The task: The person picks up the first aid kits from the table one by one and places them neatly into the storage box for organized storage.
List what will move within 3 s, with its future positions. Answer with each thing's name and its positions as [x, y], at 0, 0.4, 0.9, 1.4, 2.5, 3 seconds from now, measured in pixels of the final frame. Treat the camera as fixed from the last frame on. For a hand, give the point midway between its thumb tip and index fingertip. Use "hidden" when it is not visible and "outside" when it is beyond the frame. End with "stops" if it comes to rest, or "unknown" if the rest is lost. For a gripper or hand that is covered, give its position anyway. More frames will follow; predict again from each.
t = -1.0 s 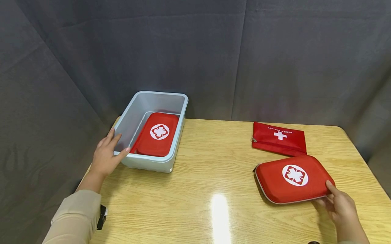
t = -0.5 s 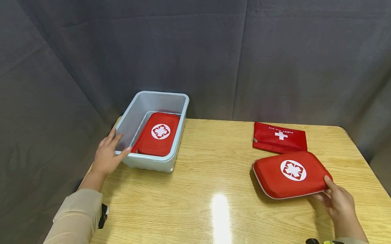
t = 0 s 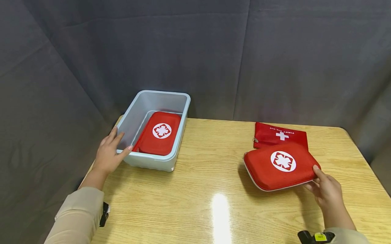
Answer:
red hard-shell first aid case with round white emblem: [282, 165] [273, 158] [259, 148] [244, 138] [219, 128] [205, 121]
right hand: [308, 166] [297, 159] [284, 146] [269, 135] [246, 126] [235, 118]

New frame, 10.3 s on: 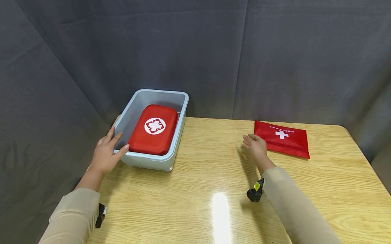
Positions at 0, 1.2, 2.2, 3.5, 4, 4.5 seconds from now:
right hand: [243, 134] [282, 149] [296, 151] [300, 149] [303, 142] unknown

